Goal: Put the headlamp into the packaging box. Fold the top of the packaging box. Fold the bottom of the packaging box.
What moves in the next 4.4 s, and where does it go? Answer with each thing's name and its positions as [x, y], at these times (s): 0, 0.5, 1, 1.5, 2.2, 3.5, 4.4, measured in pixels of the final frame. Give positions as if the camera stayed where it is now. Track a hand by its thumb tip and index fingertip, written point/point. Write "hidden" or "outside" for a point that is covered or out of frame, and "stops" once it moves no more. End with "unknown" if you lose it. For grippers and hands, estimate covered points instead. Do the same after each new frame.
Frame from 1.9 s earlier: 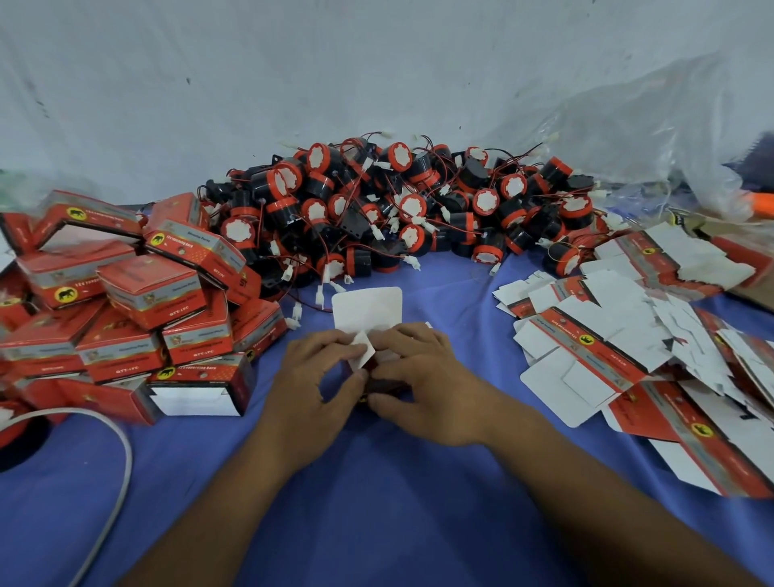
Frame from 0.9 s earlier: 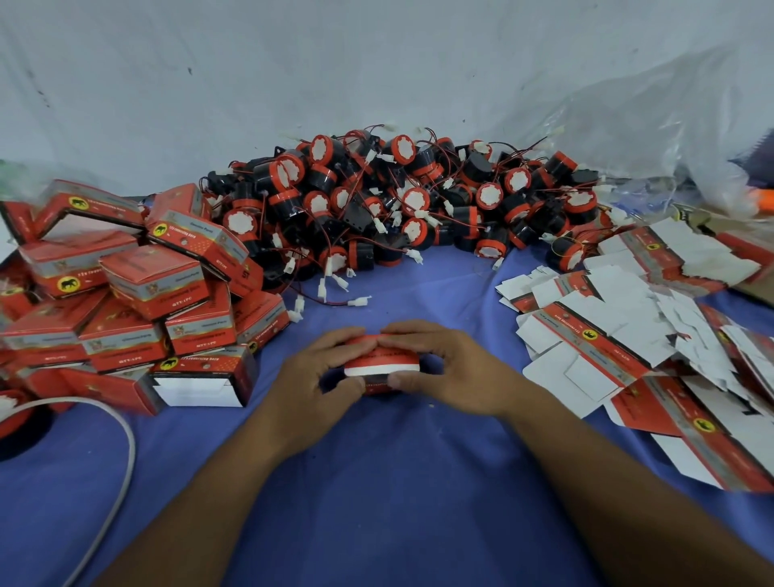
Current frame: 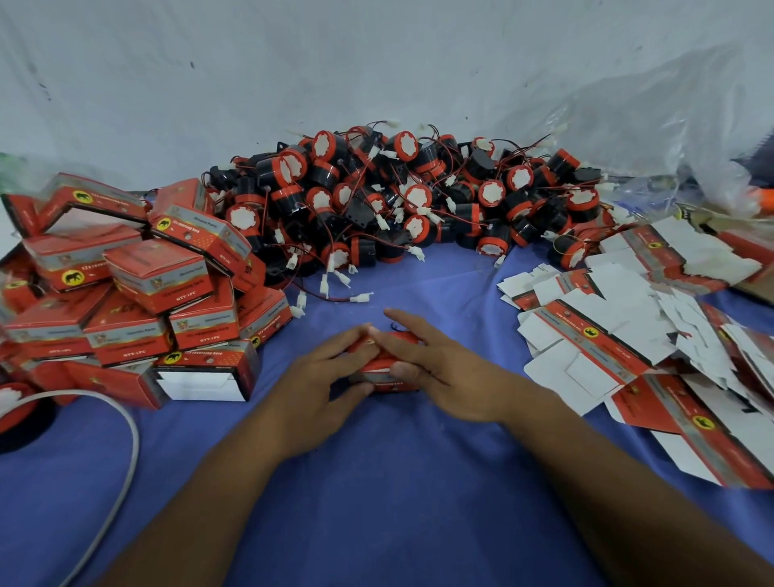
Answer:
red packaging box: [382, 366] [377, 349] [199, 155] [146, 187] stops
red packaging box: [593, 340] [593, 340] [593, 340] [581, 346] [419, 289] [376, 346] [382, 336]
left hand: [369, 385]/[376, 333] [368, 363]/[362, 330] [336, 344]/[344, 349] [344, 346]/[351, 355] [363, 338]/[335, 282] [372, 365]/[382, 343] [375, 342]/[332, 278]
right hand: [394, 365]/[375, 322] [382, 373]/[386, 333] [230, 184]/[256, 167] [552, 359]/[609, 303] [470, 277]/[468, 287] [355, 363]/[379, 298] [392, 322]/[373, 294]

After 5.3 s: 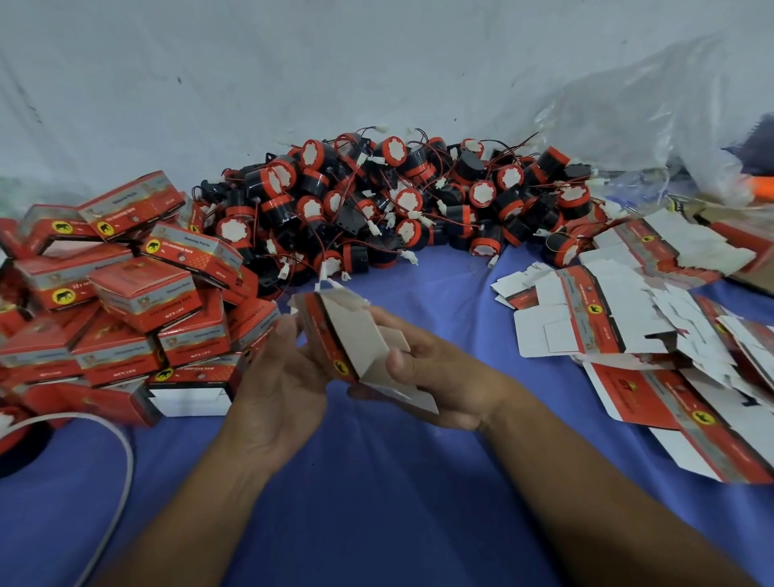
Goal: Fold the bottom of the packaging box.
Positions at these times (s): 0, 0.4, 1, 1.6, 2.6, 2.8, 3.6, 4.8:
red packaging box: [351, 343] [351, 372] [338, 341] [336, 343] [344, 352] [338, 354] [364, 352] [353, 325]
left hand: [305, 315]/[347, 307] [324, 340]/[347, 307] [359, 365]/[284, 282] [339, 332]/[338, 319] [337, 346]/[352, 350] [320, 347]/[338, 358] [323, 311]/[334, 298] [356, 337]/[351, 307]
right hand: [371, 350]/[331, 312] [368, 382]/[331, 316] [371, 344]/[361, 318] [380, 337]/[360, 297] [347, 370]/[352, 309] [346, 366]/[345, 316] [359, 360]/[361, 307] [358, 333]/[361, 287]

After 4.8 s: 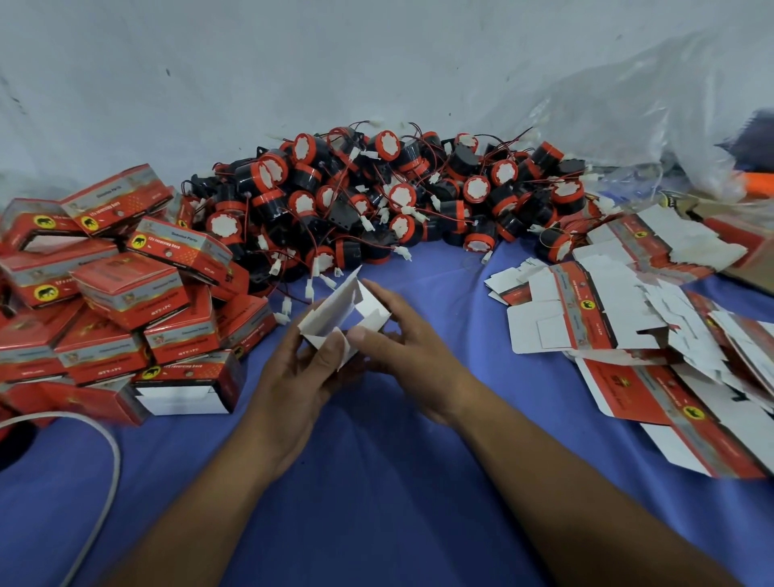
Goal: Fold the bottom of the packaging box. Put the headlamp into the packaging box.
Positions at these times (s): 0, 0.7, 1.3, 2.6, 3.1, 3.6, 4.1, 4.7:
red packaging box: [343, 322] [350, 340] [332, 347] [344, 347] [342, 347] [345, 342] [344, 341] [359, 345]
red and black wired headlamp: [347, 253] [347, 253] [347, 253] [347, 253] [347, 253] [347, 253] [350, 252] [435, 284]
left hand: [346, 334]/[342, 304] [362, 354]/[339, 281] [371, 366]/[337, 307] [367, 367]/[330, 304] [332, 397]/[326, 346] [330, 361]/[314, 334] [339, 362]/[312, 340] [347, 370]/[322, 346]
right hand: [349, 329]/[352, 283] [354, 335]/[343, 284] [342, 328]/[337, 290] [341, 340]/[341, 284] [364, 380]/[348, 340] [374, 338]/[384, 318] [359, 265]/[363, 232] [466, 236]/[445, 256]

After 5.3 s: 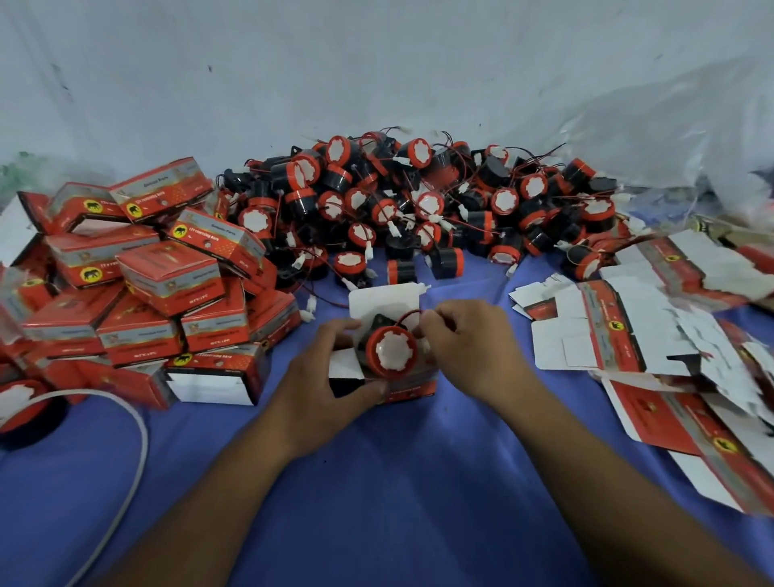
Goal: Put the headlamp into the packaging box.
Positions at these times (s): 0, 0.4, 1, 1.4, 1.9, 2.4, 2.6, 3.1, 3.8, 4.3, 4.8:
red packaging box: [389, 367] [389, 374] [390, 369] [388, 371] [384, 371] [381, 370] [379, 372] [380, 370] [383, 374] [371, 351] [369, 348]
red and black wired headlamp: [389, 347] [383, 347] [377, 366] [379, 370] [373, 369] [375, 370] [375, 371] [378, 370] [379, 371] [366, 346] hidden
left hand: [389, 384]/[366, 322] [380, 367]/[383, 334] [389, 394]/[376, 354] [382, 395]/[379, 357] [386, 394]/[369, 365] [391, 392]/[371, 365] [391, 395]/[372, 365] [391, 396]/[373, 365] [380, 381]/[372, 367] [355, 355]/[320, 305] [357, 356]/[358, 336]
right hand: [429, 315]/[456, 346] [417, 351]/[448, 365] [444, 324]/[446, 334] [413, 315]/[400, 311] [418, 301]/[393, 315] [395, 334]/[388, 334] [406, 363]/[400, 359] [407, 344]/[426, 369] [405, 363]/[417, 337] [385, 337]/[410, 338] [387, 337]/[385, 317]

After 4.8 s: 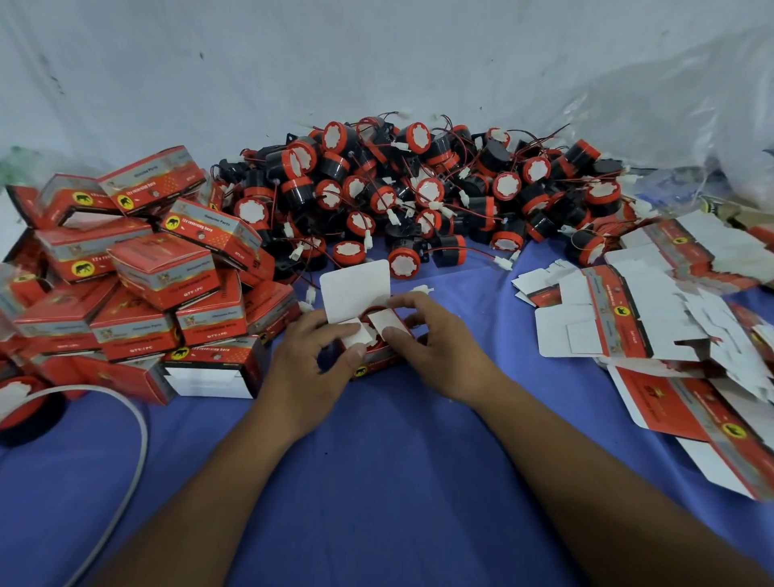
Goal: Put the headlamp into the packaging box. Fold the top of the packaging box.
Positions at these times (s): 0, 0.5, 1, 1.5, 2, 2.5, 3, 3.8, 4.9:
red packaging box: [369, 338] [368, 342] [366, 350] [372, 357] [377, 357] [371, 354] [369, 347] [364, 345] [301, 226]
left hand: [358, 346]/[358, 326] [348, 335]/[337, 276] [357, 346]/[356, 316] [352, 336]/[360, 320] [366, 365]/[366, 318] [343, 349]/[357, 325] [358, 358]/[362, 331] [340, 336]/[352, 311] [339, 340]/[347, 341]
right hand: [387, 326]/[385, 307] [373, 339]/[382, 315] [378, 340]/[372, 316] [388, 332]/[374, 320] [389, 333]/[368, 323] [379, 348]/[365, 321] [383, 345]/[367, 317] [373, 372]/[369, 315] [358, 276]/[370, 269]

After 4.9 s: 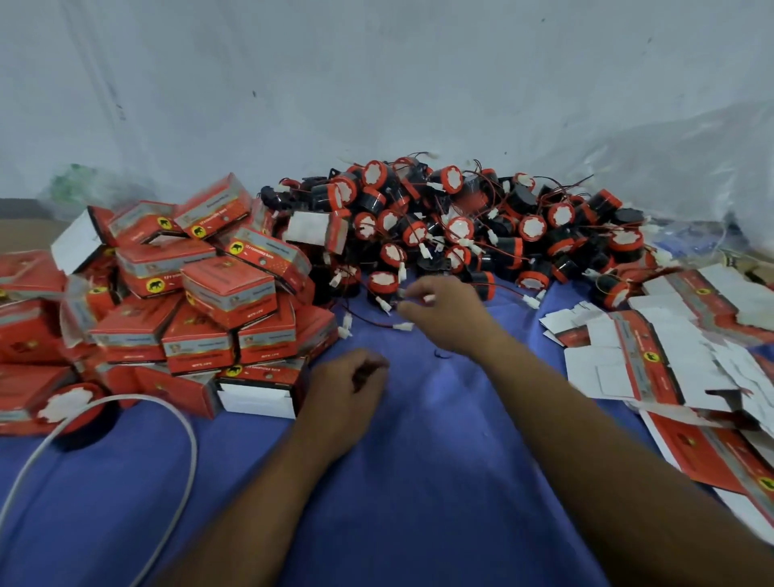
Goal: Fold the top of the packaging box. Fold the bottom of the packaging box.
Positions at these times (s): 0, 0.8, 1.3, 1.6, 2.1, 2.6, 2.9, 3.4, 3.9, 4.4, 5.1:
red packaging box: [645, 357] [494, 325] [408, 341] [414, 351] [398, 335] [428, 358] [443, 363] [390, 369] [436, 355] [415, 378] [422, 372]
left hand: [379, 368]/[388, 369] [414, 369]/[385, 311] [398, 376]/[404, 347] [394, 387]/[417, 366] [382, 349]/[393, 372] [410, 400]/[421, 323] [432, 389]/[422, 327] [383, 338]/[370, 317] [425, 393]/[413, 339] [426, 390]/[427, 351] [396, 343]/[421, 337]
right hand: [400, 306]/[409, 300] [546, 284]/[522, 305] [400, 386]/[403, 330] [402, 398]/[418, 319] [417, 364]/[405, 341] [451, 329]/[431, 307] [466, 316]/[433, 304] [393, 392]/[394, 320] [466, 310]/[457, 322] [385, 395]/[413, 328] [444, 371]/[413, 348]

